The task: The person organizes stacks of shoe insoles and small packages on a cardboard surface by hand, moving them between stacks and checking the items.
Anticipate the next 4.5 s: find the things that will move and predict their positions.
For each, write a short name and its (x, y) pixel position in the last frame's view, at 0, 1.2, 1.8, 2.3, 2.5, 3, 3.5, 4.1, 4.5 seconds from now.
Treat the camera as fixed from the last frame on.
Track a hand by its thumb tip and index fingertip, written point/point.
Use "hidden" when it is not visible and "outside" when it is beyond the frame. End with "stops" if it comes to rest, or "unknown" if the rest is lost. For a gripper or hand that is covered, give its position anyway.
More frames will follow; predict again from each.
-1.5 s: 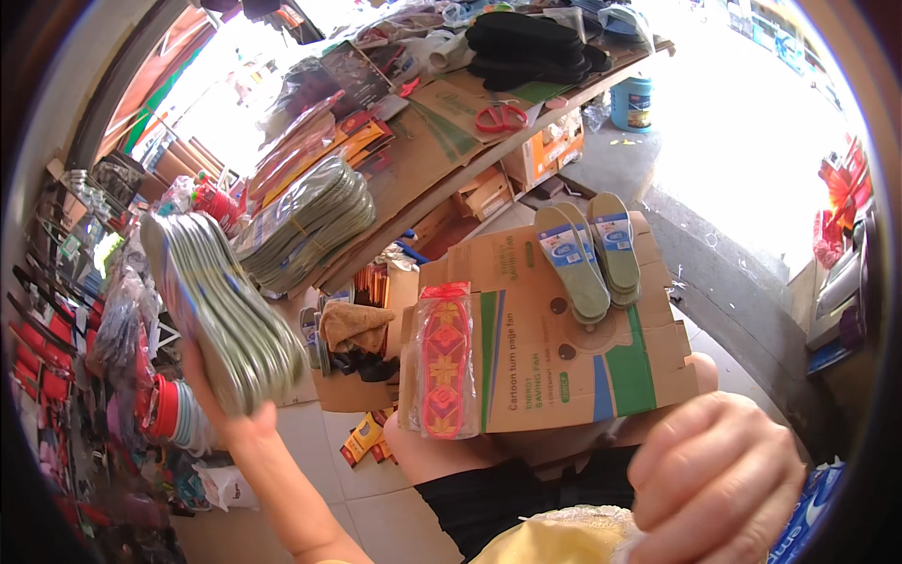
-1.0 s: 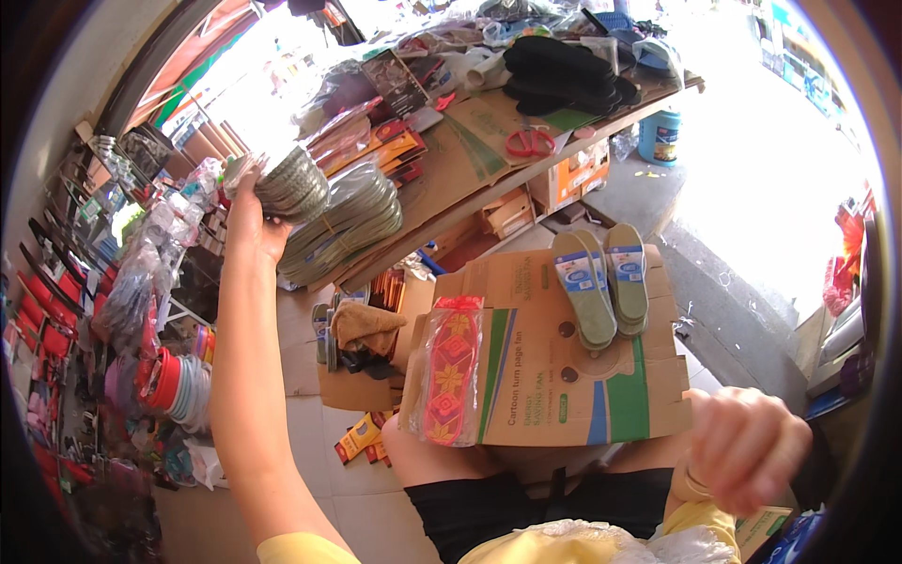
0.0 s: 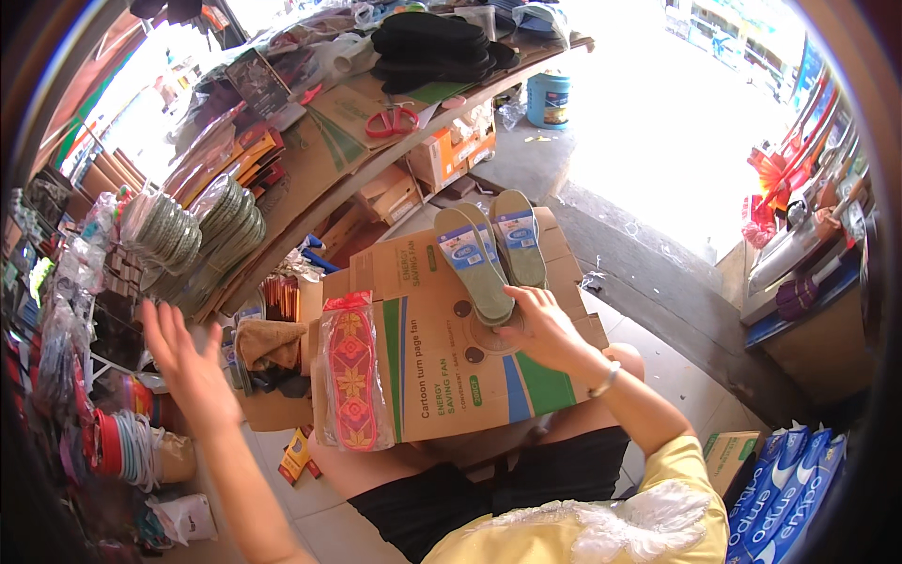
stack of green insoles with blue labels: (474, 262) (440, 277) (417, 305) (407, 305) (417, 312) (422, 349) (469, 349) (463, 354) (429, 353)
left hand: (171, 333)/(148, 306) (383, 430)/(370, 411) (399, 416)/(388, 396) (422, 348)/(417, 331) (438, 347)/(433, 328) (394, 353)/(374, 338) (404, 338)/(404, 328) (399, 337)/(402, 333) (447, 387)/(441, 352)
right hand: (501, 335)/(504, 288) (451, 311)/(467, 247) (440, 345)/(440, 273) (425, 329)/(449, 274) (439, 333)/(442, 309) (506, 363)/(491, 327) (515, 369)/(524, 321) (513, 372)/(512, 336) (480, 399)/(478, 381)

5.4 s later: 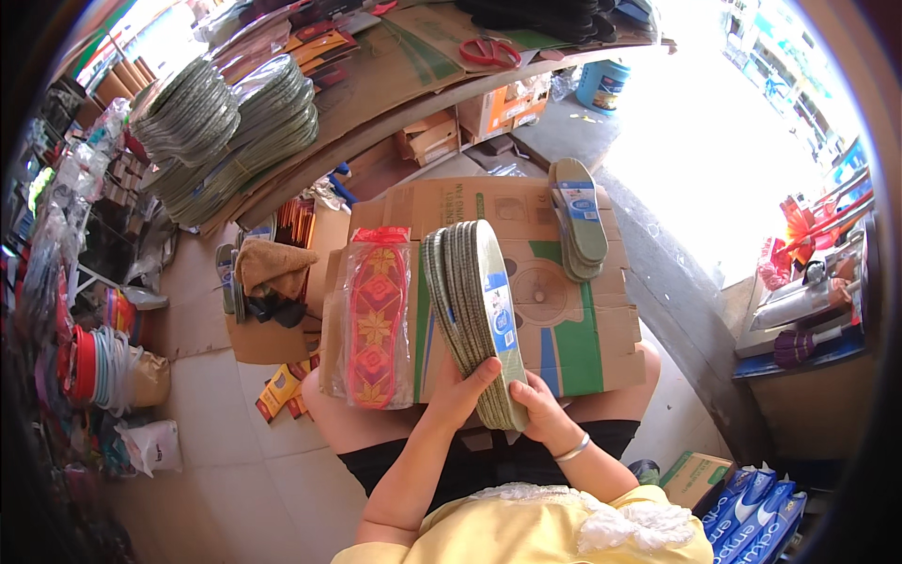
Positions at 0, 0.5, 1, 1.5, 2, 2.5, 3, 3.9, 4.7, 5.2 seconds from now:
stack of green insoles with blue labels: (476, 319) (471, 322) (466, 327) (462, 325) (468, 328) (493, 333) (496, 333) (408, 326) (368, 358) (417, 350)
left hand: (496, 361)/(479, 322) (469, 356)/(458, 319) (437, 347)/(431, 327) (422, 346)/(421, 320) (451, 343)/(441, 308) (436, 300)/(432, 278) (439, 285)/(436, 271) (426, 353)/(409, 323) (376, 385)/(369, 354) (401, 367)/(427, 332)
right hand: (516, 383)/(490, 365) (488, 386)/(505, 325) (510, 369)/(518, 322) (504, 374)/(515, 320) (485, 397)/(506, 328) (543, 384)/(540, 327) (535, 385)/(553, 340) (494, 329)/(486, 297) (401, 62)/(407, 60) (458, 329)/(463, 345)

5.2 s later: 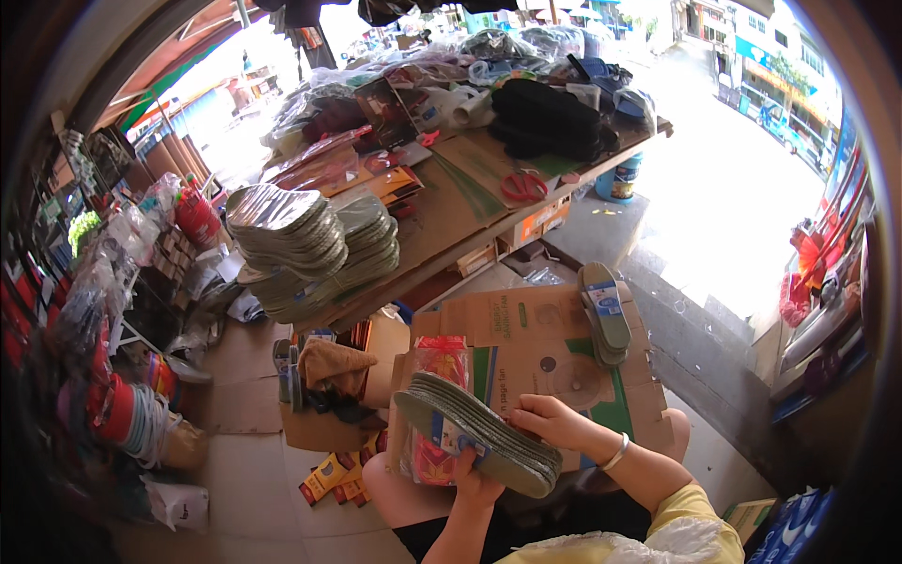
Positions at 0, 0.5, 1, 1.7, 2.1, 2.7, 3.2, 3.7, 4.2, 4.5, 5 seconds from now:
stack of green insoles with blue labels: (476, 434) (467, 443) (451, 432) (499, 470) (452, 456) (449, 424) (459, 428) (469, 433) (491, 446) (495, 447) (480, 428)
thin rubber band: hidden (533, 443) hidden hidden (501, 458) (500, 408) hidden hidden hidden (527, 452) hidden
left hand: (463, 447)/(484, 419) (452, 458)/(480, 433) (443, 445)/(455, 423) (496, 448)/(475, 433) (484, 448)/(472, 435) (457, 430)/(444, 413) (454, 437)/(456, 420) (453, 441)/(463, 426) (483, 460)/(487, 437) (496, 467)/(495, 440) (491, 444)/(478, 417)
right hand: (512, 413)/(516, 426) (546, 418)/(558, 445) (571, 417)/(550, 429) (534, 448)/(521, 446) (513, 505)/(494, 474) (507, 436)/(523, 384) (518, 445)/(521, 401) (529, 455)/(518, 420) (548, 452)/(519, 450) (532, 427)/(517, 430) (537, 466)/(523, 420)

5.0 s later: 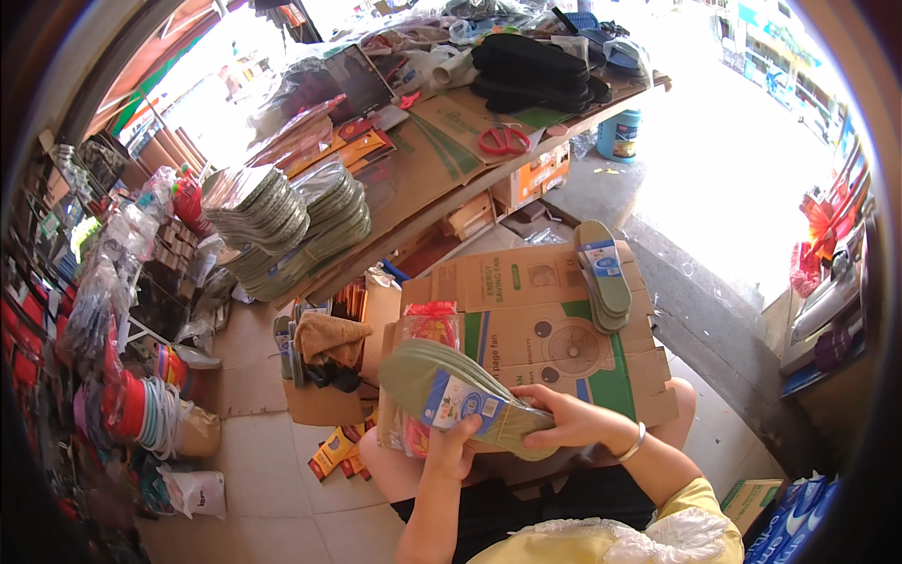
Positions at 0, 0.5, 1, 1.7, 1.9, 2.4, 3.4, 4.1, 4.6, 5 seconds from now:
stack of green insoles with blue labels: (465, 400) (467, 382) (481, 423) (542, 412) (538, 415) (530, 421) (559, 418) (465, 124) (457, 144) (457, 144)
left hand: (476, 417)/(465, 388) (482, 404)/(473, 386) (444, 384)/(420, 360) (518, 432)/(501, 395) (524, 436)/(507, 397) (519, 441)/(499, 406) (488, 407)/(491, 395) (445, 460)/(439, 443) (431, 468)/(424, 454) (441, 462)/(436, 449)
right hand: (525, 441)/(511, 391) (501, 452)/(513, 388) (506, 476)/(512, 416) (549, 435)/(532, 384) (576, 431)/(573, 393) (560, 431)/(566, 390) (603, 427)/(612, 394) (513, 140)/(505, 141) (584, 256)/(600, 230) (591, 297)/(619, 254)

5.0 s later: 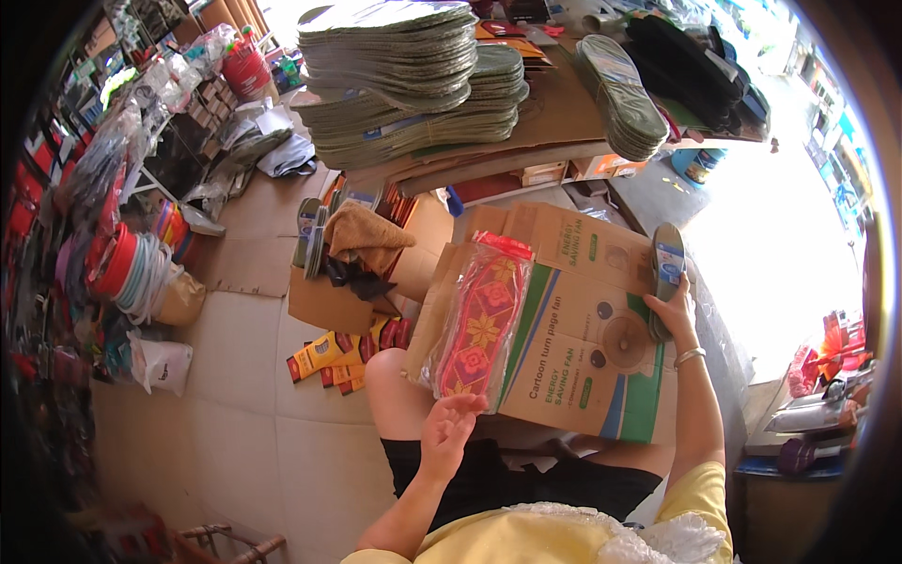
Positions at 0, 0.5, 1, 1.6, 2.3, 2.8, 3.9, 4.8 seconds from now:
stack of green insoles with blue labels: (665, 279) (661, 280) (611, 292) (607, 383) (592, 384) (589, 372) (598, 363) (543, 364)
left hand: (471, 414)/(471, 398) (457, 411)/(455, 395) (473, 402)/(472, 383) (561, 345)/(562, 336) (549, 346)/(554, 342) (554, 344)/(544, 316) (583, 403)/(554, 349) (536, 386)/(547, 366)
right hand: (648, 300)/(685, 273) (651, 281)/(659, 274) (617, 334)/(635, 299) (628, 412)/(650, 381) (614, 410)/(628, 383) (605, 418)/(617, 396) (608, 394)/(579, 393) (541, 420)/(570, 379)

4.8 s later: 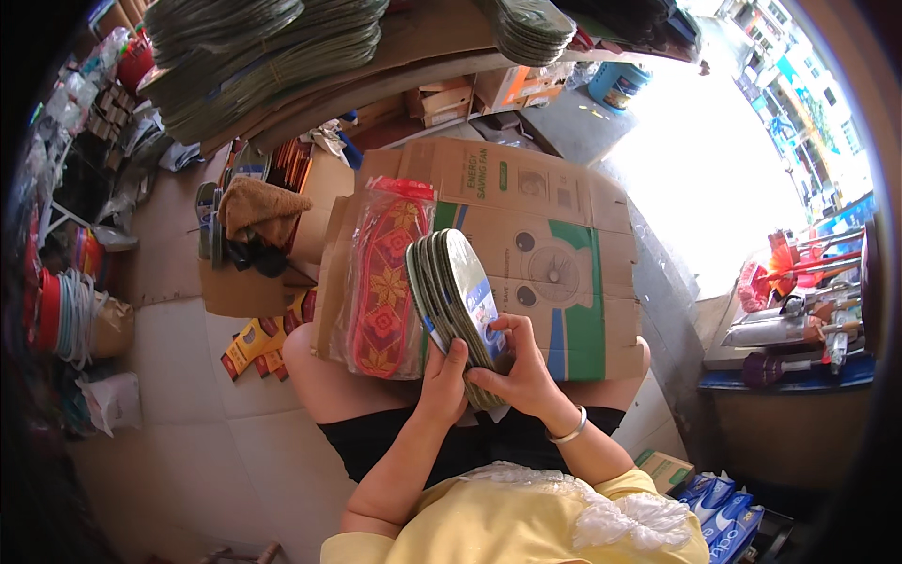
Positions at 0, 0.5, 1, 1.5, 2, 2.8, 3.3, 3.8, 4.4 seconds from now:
stack of green insoles with blue labels: (459, 313) (475, 318) (465, 326) (462, 329) (480, 324) (537, 278) (547, 292) stops
brown cloth: (261, 210) (261, 210) (261, 210) (261, 210) (261, 210) (261, 210) (261, 210) (275, 236) (314, 337)
left hand: (455, 340)/(466, 314) (442, 331)/(445, 306) (441, 362)/(481, 319) (475, 359)/(457, 296) (511, 362)/(434, 263) (272, 327)/(257, 310) (253, 258)/(233, 254) (272, 264)/(270, 255) (312, 343)/(310, 339)
right hand: (471, 376)/(494, 325) (516, 352)/(514, 318) (469, 395)/(495, 346) (470, 404)/(492, 351) (470, 390)/(505, 342) (540, 317)/(560, 284) (463, 347)/(464, 314) (468, 349)/(465, 321) (463, 347)/(459, 324)

